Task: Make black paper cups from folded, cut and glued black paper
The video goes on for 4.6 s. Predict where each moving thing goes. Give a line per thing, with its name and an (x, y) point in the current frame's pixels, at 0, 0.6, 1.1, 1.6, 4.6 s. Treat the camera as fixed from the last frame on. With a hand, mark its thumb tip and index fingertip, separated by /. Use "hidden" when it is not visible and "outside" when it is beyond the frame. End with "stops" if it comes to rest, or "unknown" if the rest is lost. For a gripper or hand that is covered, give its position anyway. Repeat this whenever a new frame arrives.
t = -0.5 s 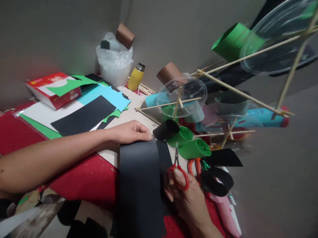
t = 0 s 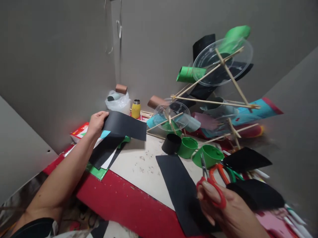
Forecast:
small red-handled scissors: (208, 181) (207, 184) (217, 176) (205, 184) (194, 174)
black paper sheet: (125, 126) (111, 149) (115, 140) (112, 144) (112, 144)
black paper strip: (182, 192) (182, 192) (182, 192) (181, 186) (162, 180)
black paper tube: (256, 195) (256, 195) (256, 195) (256, 195) (239, 171)
left hand: (111, 114)/(109, 117) (92, 150)/(86, 154) (116, 152)/(115, 142) (166, 162)/(161, 155) (238, 158)/(238, 164)
right hand: (199, 180)/(197, 200) (199, 186)/(197, 203) (204, 176)/(201, 186) (194, 183)/(201, 197) (190, 176)/(186, 172)

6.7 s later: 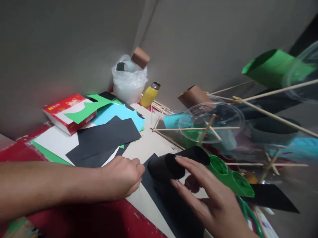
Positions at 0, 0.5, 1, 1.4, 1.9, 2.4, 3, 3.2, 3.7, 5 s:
small red-handled scissors: hidden hidden hidden (200, 198) (200, 198) (200, 198) (200, 198) (200, 198) (181, 185) (177, 185)
black paper strip: (171, 202) (171, 202) (171, 202) (171, 202) (171, 202) (168, 186) (165, 184) (171, 179) (162, 177) (174, 175)
black paper tube: (166, 168) (170, 179) (164, 174) (163, 172) (165, 174) (159, 191) (157, 153) (154, 151) (153, 152) outside
right hand: (179, 182)/(176, 164) (180, 193)/(175, 187) (174, 183)/(169, 185) (171, 180)/(169, 188) (171, 185)/(168, 181) (192, 237)/(179, 215) (187, 227)/(183, 203) (188, 228)/(184, 202) (184, 226)/(183, 200) outside

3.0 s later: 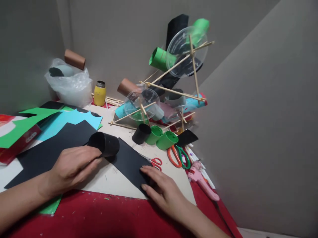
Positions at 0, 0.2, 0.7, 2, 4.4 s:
small red-handled scissors: (153, 162) (153, 162) (139, 160) (136, 161) (136, 161)
black paper strip: (130, 165) (131, 159) (124, 161) (128, 155) (128, 155)
black paper tube: (104, 145) (104, 144) (104, 145) (145, 185) (175, 207)
pink hot glue gun: (201, 181) (201, 181) (201, 181) (254, 184) (210, 183)
left hand: (97, 162)/(102, 157) (95, 163)/(100, 157) (95, 163)/(102, 156) (139, 177)/(138, 180) outside/(196, 234)
right hand: (145, 186)/(141, 171) (144, 186)/(139, 170) (144, 187)/(139, 169) (242, 194)/(235, 180) (195, 177)/(197, 178)

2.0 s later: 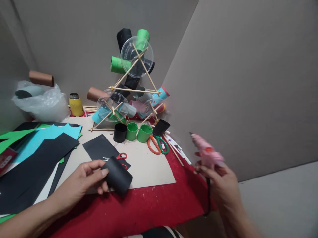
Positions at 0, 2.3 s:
black paper tube: (117, 176) (149, 188)
pink hot glue gun: (208, 152) (174, 160)
left hand: (110, 170)/(113, 173) (154, 214)/(166, 204)
right hand: (200, 162)/(196, 153) (161, 158)/(160, 159)

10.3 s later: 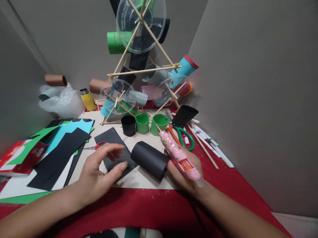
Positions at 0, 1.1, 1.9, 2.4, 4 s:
black paper tube: (150, 159) (138, 166) (139, 165) (121, 150) (123, 158)
pink hot glue gun: (179, 157) hidden (167, 159) (180, 157) (161, 176)
left hand: (125, 165)/(127, 152) (136, 161)/(135, 143) (138, 175)/(145, 171) (113, 144)/(121, 144) (118, 148)/(125, 152)

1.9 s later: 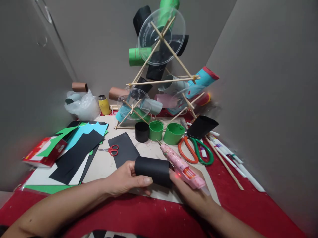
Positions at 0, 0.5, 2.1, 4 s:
black paper tube: (153, 171) (135, 154) (137, 162) (138, 162)
pink hot glue gun: (183, 169) (199, 168) (177, 186) (172, 181)
left hand: (153, 180)/(160, 178) (129, 147)/(135, 148) (133, 152)/(138, 156) (135, 156)/(141, 158)
right hand: (168, 168)/(167, 170) (178, 167)/(184, 174) (167, 184)/(162, 185) (164, 180)/(169, 189)

